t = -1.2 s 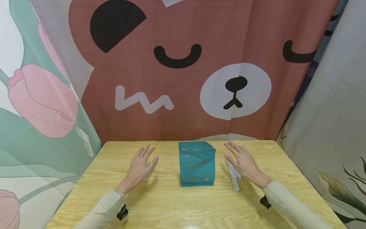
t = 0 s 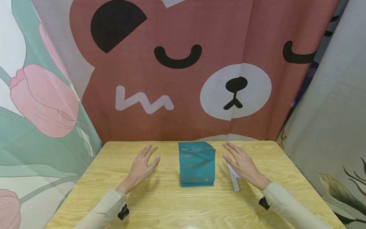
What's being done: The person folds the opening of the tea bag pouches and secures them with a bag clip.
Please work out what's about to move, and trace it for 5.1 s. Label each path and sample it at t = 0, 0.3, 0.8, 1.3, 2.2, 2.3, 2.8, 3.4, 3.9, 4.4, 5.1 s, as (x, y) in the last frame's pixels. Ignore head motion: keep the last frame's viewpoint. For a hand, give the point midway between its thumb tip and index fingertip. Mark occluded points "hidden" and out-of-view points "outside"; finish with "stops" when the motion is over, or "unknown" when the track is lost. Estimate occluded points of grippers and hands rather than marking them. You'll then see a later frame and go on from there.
left hand: (160, 152) (161, 152) (162, 152) (163, 151) (166, 150) (166, 150) (168, 149) (169, 148) (172, 146) (178, 144) (185, 143)
right hand: (225, 151) (224, 151) (223, 152) (222, 151) (220, 151) (219, 151) (216, 150) (214, 151) stops

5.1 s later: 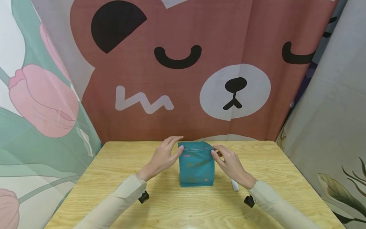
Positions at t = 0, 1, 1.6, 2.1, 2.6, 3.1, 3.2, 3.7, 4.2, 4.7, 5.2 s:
left hand: (185, 142) (188, 143) (191, 143) (194, 143) (198, 144) (203, 143) (203, 143) (204, 143) (207, 145) stops

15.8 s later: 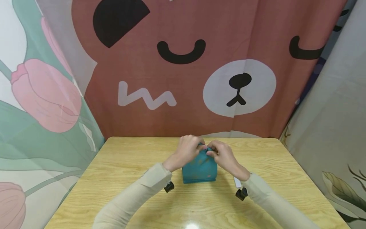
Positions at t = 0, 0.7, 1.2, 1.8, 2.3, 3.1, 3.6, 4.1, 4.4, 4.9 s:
right hand: (208, 152) (208, 153) (208, 151) (209, 154) (212, 153) (211, 154) (211, 154) (210, 155) (212, 156) (216, 160)

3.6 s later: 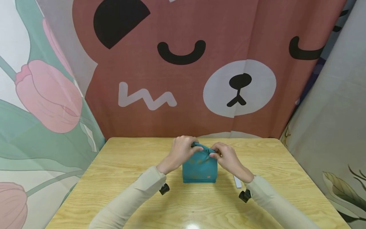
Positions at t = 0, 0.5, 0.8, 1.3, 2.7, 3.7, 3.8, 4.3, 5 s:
right hand: (211, 154) (210, 155) (212, 156) (217, 160) (223, 163) (232, 168) (232, 169) (237, 171) (239, 173)

